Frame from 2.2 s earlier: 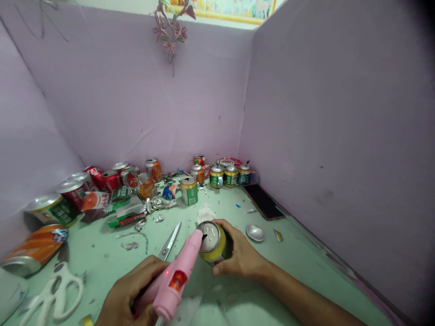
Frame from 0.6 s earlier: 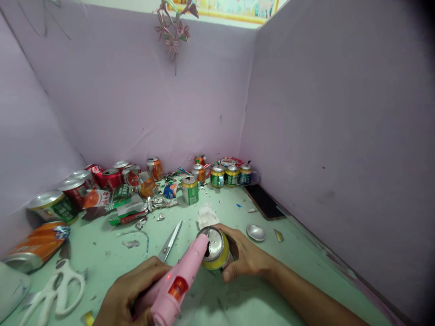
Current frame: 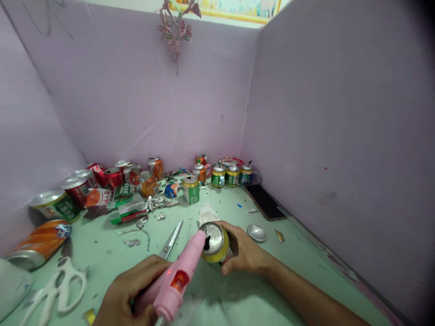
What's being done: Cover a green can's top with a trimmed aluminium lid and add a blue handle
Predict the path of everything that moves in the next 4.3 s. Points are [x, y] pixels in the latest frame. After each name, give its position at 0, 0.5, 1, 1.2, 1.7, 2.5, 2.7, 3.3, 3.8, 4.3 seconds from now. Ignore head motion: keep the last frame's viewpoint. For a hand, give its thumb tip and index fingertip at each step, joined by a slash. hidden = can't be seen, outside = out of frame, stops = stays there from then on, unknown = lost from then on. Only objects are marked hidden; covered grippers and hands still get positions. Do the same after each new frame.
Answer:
left hand: [174, 303]/[179, 277] [172, 299]/[175, 282] [173, 301]/[174, 285] [176, 297]/[176, 285] [175, 299]/[175, 289] [170, 312]/[178, 275] [174, 307]/[179, 275] [168, 307]/[175, 274] [170, 303]/[175, 270] [170, 309]/[175, 279]
right hand: [226, 280]/[206, 228] [228, 281]/[205, 230] [232, 285]/[205, 232] [227, 300]/[207, 230] [231, 284]/[204, 237] [227, 294]/[210, 230] [233, 281]/[209, 232] [237, 267]/[206, 234] [233, 269]/[207, 228] [238, 272]/[207, 244]

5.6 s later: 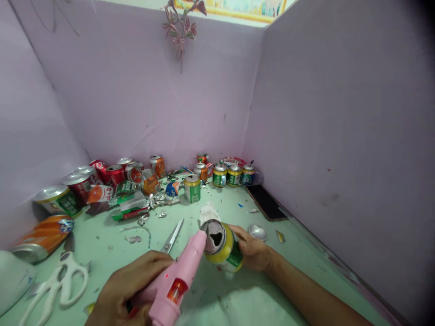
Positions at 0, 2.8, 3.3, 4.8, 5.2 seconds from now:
pink hot glue gun: [177, 280] hidden [175, 283] hidden [119, 231]
green and yellow can: [222, 245] [226, 253] [226, 252] [222, 228] [217, 234]
right hand: [242, 247]/[212, 233] [233, 227]/[209, 248] [235, 230]/[210, 243] [237, 249]/[216, 217] [227, 259]/[214, 216]

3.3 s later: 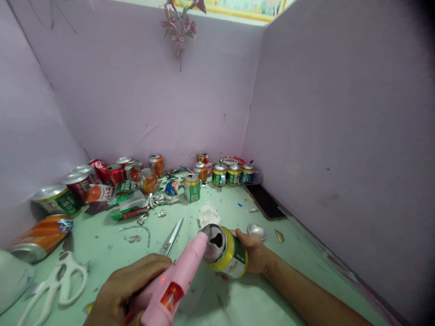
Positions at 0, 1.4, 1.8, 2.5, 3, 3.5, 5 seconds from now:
pink hot glue gun: [174, 283] hidden [119, 230] [105, 237] stops
green and yellow can: [225, 252] [221, 227] [216, 233] [211, 241] [211, 244] [211, 245] [243, 200]
round domed aluminium lid: [256, 231] [256, 231] [256, 231] [256, 231] [256, 231] [256, 231] [205, 215]
right hand: [234, 229]/[209, 243] [236, 249]/[215, 216] [226, 258]/[214, 216] [217, 273]/[209, 226] [214, 280]/[210, 226] [210, 278]/[210, 228] [239, 213]/[245, 190]

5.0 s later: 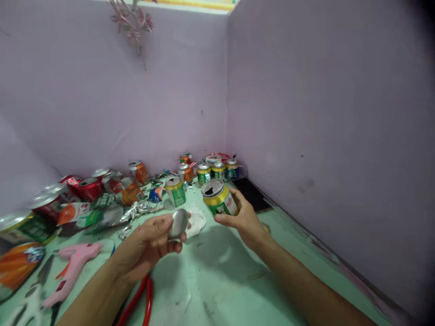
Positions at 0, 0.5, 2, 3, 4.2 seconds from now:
green and yellow can: [220, 200] [209, 212] [188, 258] [180, 264] [178, 293]
round domed aluminium lid: [179, 224] [181, 286] [166, 264] [182, 246] [188, 286]
left hand: [179, 219]/[188, 223] [173, 276]/[178, 257] [162, 279]/[160, 254] [190, 291]/[176, 239] outside/[195, 265]
right hand: [214, 215]/[223, 189] [205, 230]/[211, 203] [187, 298]/[185, 239] [185, 312]/[172, 243] outside/[168, 265]

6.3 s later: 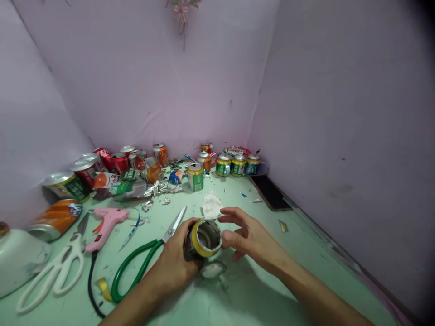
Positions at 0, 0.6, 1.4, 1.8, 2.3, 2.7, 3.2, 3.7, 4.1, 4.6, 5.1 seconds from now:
green and yellow can: [201, 241] [190, 227] [196, 232] [202, 239] [202, 241] [210, 248] [215, 249] stops
round domed aluminium lid: [213, 269] [214, 244] [222, 223] [213, 236] [209, 237] [212, 241] [214, 240] [223, 241] stops
left hand: [203, 259]/[204, 223] [195, 242]/[187, 212] [195, 249]/[192, 217] [198, 255]/[201, 223] [200, 258]/[205, 226] [201, 268]/[207, 224] [219, 233]/[209, 222] [216, 240]/[219, 235] [215, 250]/[224, 240] [220, 249]/[222, 240] [221, 249]/[222, 239]
right hand: [220, 231]/[220, 213] [212, 267]/[218, 242] [224, 236]/[223, 208] [216, 257]/[212, 219] [210, 257]/[208, 221] [214, 259]/[210, 223] [222, 278]/[216, 211] [224, 280]/[212, 222] [215, 280]/[209, 236] [216, 275]/[211, 239] [215, 275]/[210, 238]

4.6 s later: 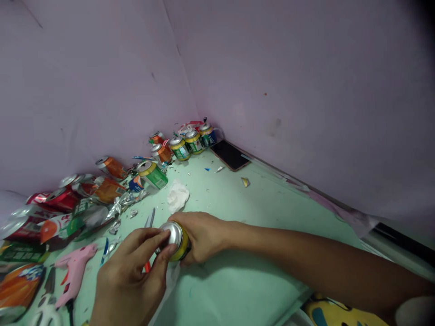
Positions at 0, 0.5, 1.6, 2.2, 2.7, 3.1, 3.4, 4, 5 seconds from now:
green and yellow can: [177, 242] [177, 242] [168, 221] [169, 238] [166, 236] [172, 237] [173, 235] stops
round domed aluminium lid: [171, 235] [171, 236] [165, 200] [174, 228] [170, 227] [178, 224] [176, 224] [172, 231] [173, 231]
left hand: [169, 246]/[172, 236] [170, 246]/[172, 235] [178, 243]/[159, 211] [173, 260]/[162, 219] [171, 256]/[159, 218] [175, 255]/[163, 217] [176, 254]/[164, 216] stops
right hand: [181, 268]/[171, 236] [181, 267]/[170, 236] [165, 244]/[160, 206] [170, 225]/[161, 224] [166, 219]/[160, 226] [167, 216]/[163, 231] [165, 217]/[161, 230] [156, 229]/[165, 221] [155, 230]/[168, 222]

